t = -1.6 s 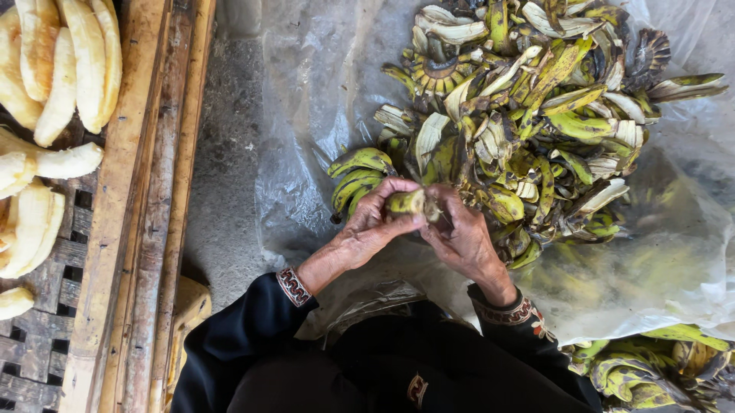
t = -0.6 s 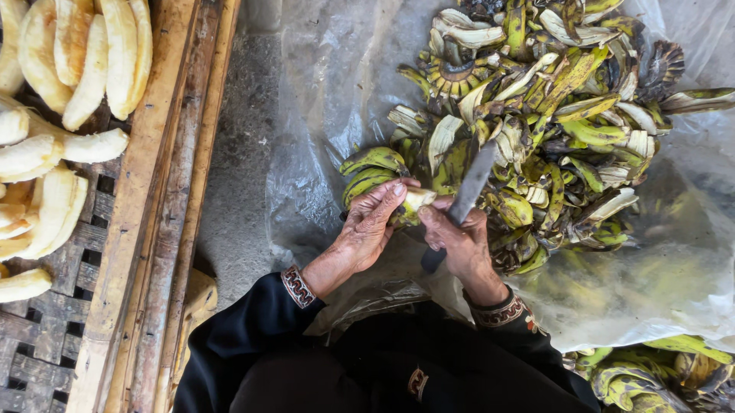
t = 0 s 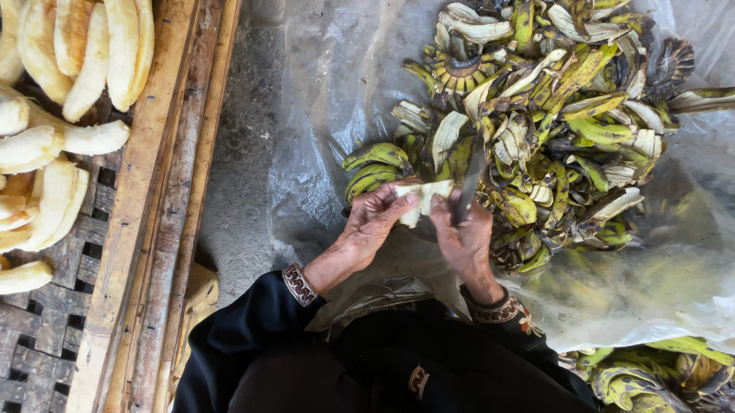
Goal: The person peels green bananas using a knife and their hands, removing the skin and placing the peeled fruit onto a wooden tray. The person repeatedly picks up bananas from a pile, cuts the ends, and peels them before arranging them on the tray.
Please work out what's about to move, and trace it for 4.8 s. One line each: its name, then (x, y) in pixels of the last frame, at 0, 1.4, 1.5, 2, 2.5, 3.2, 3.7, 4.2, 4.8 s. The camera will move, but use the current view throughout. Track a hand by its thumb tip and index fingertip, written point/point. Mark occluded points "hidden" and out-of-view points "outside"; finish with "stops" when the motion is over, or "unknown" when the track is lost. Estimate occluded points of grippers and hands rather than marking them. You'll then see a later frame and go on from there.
kitchen knife with dark handle: (467, 193) (435, 207) (423, 213) (416, 215) (403, 214) (422, 187) (436, 167) hidden hidden
short small banana: (409, 200) (388, 181) (384, 181) (379, 182) (379, 192) (384, 200) (319, 157) hidden hidden
bunch of green bananas: (374, 170) (374, 170) (374, 170) (374, 170) (374, 170) (374, 170) (374, 170) (383, 195) (376, 186)
banana peel with pale inside: (434, 193) (424, 143) stops
left hand: (412, 198)/(419, 185) (375, 180)/(384, 159) (371, 180)/(380, 159) (365, 179)/(372, 159) (351, 165)/(370, 172) (363, 176)/(386, 180) (309, 138)/(329, 136) (63, 59)/(47, 40) (385, 241)/(355, 163)
right hand: (438, 201)/(441, 208) (450, 226)/(436, 206) (439, 229)/(427, 207) (432, 235)/(421, 215) (416, 234)/(411, 208) (400, 217)/(402, 191) (437, 183)/(450, 166) (415, 199)/(428, 175) (395, 196)/(410, 183)

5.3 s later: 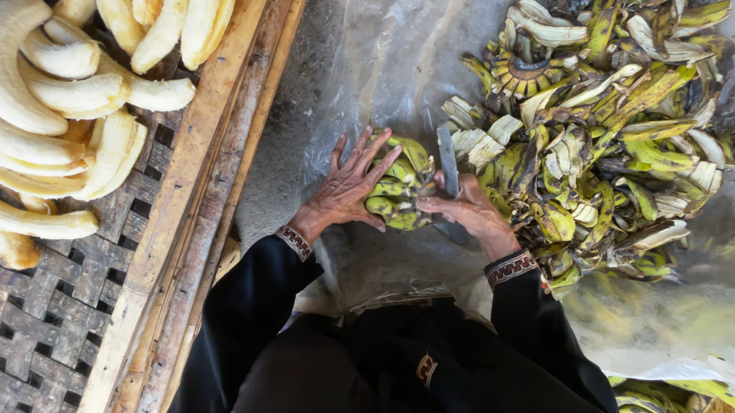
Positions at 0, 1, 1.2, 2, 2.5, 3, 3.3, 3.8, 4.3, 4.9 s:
kitchen knife with dark handle: (450, 174) (448, 208) (459, 177) (469, 185) (434, 166) (475, 187) (476, 188) (448, 161) (435, 187) (467, 198)
bunch of green bananas: (400, 184) (407, 215) (408, 208) (401, 198) (396, 198) (399, 213) (401, 214) (394, 175) stops
left hand: (378, 239)/(398, 148) (409, 239)/(428, 183) (415, 215)/(415, 170) (427, 212)/(432, 173) (420, 190)/(418, 153) (412, 225)/(426, 199) (416, 222)/(431, 196) (437, 201)/(415, 153) (410, 178)/(401, 151) (393, 171)/(393, 148)
right hand: (421, 206)/(429, 191) (431, 229)/(435, 208) (435, 208)/(437, 197) (443, 206)/(449, 187) (437, 180)/(444, 162) (444, 226)/(437, 200) (447, 219)/(442, 201) (438, 190)/(433, 171) (418, 205)/(436, 182) (436, 218)/(447, 194)

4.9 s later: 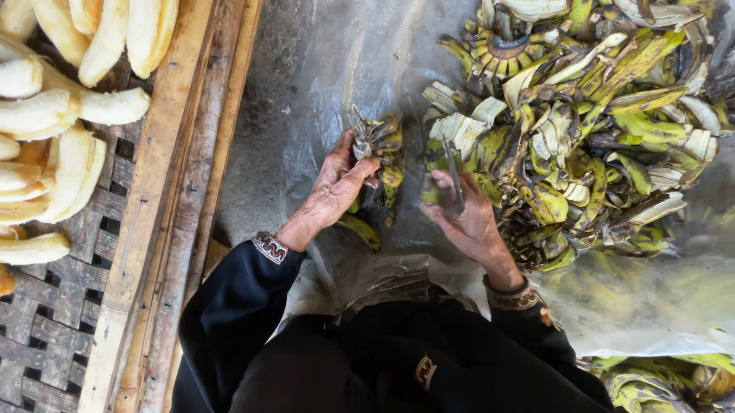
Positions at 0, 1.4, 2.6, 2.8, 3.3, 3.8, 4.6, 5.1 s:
kitchen knife with dark handle: (455, 184) (465, 211) (394, 179) (387, 176) (387, 181) (380, 192) (388, 183) (618, 144)
bunch of green bananas: (374, 161) (402, 170) (387, 163) (386, 159) (383, 165) (373, 162) (378, 161) hidden
left hand: (376, 160)/(376, 137) (390, 162)/(386, 131) (381, 170)/(361, 161) (377, 175)/(358, 166) (366, 172)/(349, 164) (356, 171)/(345, 168) (362, 172)/(350, 165) (414, 170)/(408, 113)
right hand: (425, 206)/(434, 180) (457, 207)/(439, 209) (413, 221)/(413, 182) (408, 220)/(406, 175) (406, 225)/(404, 183) (396, 237)/(399, 194) (404, 215)/(400, 177) (539, 185)/(561, 162)

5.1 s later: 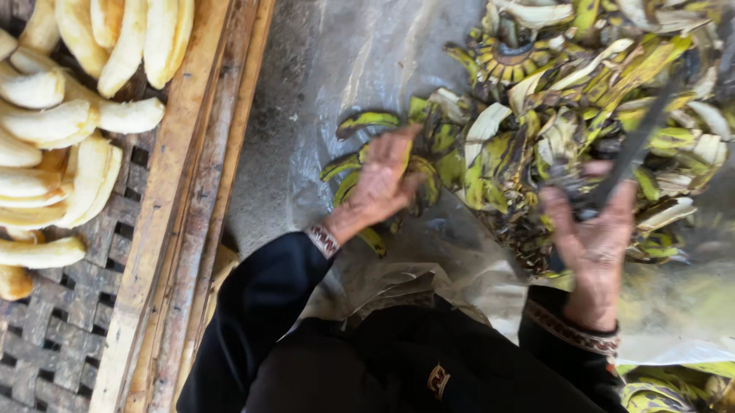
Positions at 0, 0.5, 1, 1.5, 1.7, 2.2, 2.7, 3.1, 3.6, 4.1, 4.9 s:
kitchen knife with dark handle: (626, 155) (463, 163) (434, 172) (432, 177) (437, 174) (451, 198) (462, 196) (543, 189) (450, 180) (495, 175) (551, 184)
slender small banana: hidden (421, 152) (420, 180) (423, 186) (425, 187) (424, 196) (421, 185) (371, 136) (425, 178) (430, 192) (436, 209)
left hand: (423, 181)/(416, 125) (425, 172)/(423, 137) (416, 200)/(426, 169) (407, 206)/(426, 172) (408, 206)/(429, 170) (420, 208)/(432, 185) (430, 202)/(427, 170) (368, 136)/(370, 122) (420, 178)/(422, 158) (441, 199)/(432, 165) (443, 212)/(438, 176)
right hand: (547, 195)/(569, 173) (476, 207)/(476, 169) (448, 213)/(454, 168) (445, 217)/(453, 173) (445, 207)/(449, 176) (462, 205)/(450, 193) (477, 197)/(462, 194) (542, 192)/(520, 190) (441, 199)/(439, 193) (460, 189)/(458, 189) (444, 198)/(454, 185)

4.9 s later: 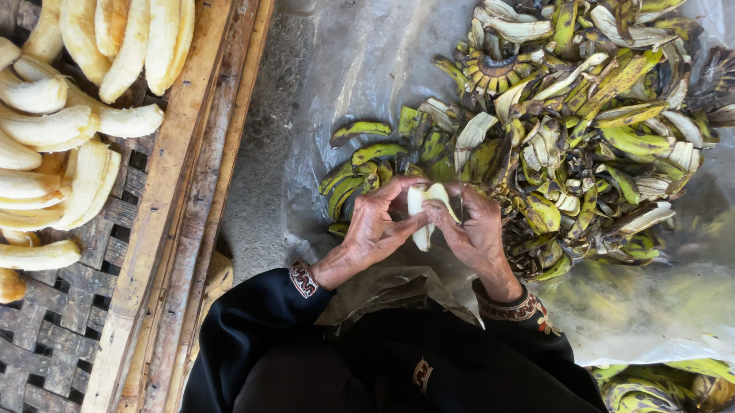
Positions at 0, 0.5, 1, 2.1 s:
kitchen knife with dark handle: (527, 189) (567, 194) (410, 224) (392, 206)
slender small banana: (420, 215) (390, 185) (372, 169) (396, 200)
green spotted banana peel: (441, 200) (520, 187) (537, 155) (537, 155)
left hand: (428, 217)/(422, 183) (393, 173)/(394, 146) (337, 136)/(354, 123) (372, 160)/(390, 159)
right hand: (428, 203)/(438, 191) (527, 181)/(523, 182) (432, 251)/(421, 224) (415, 229)/(420, 207)

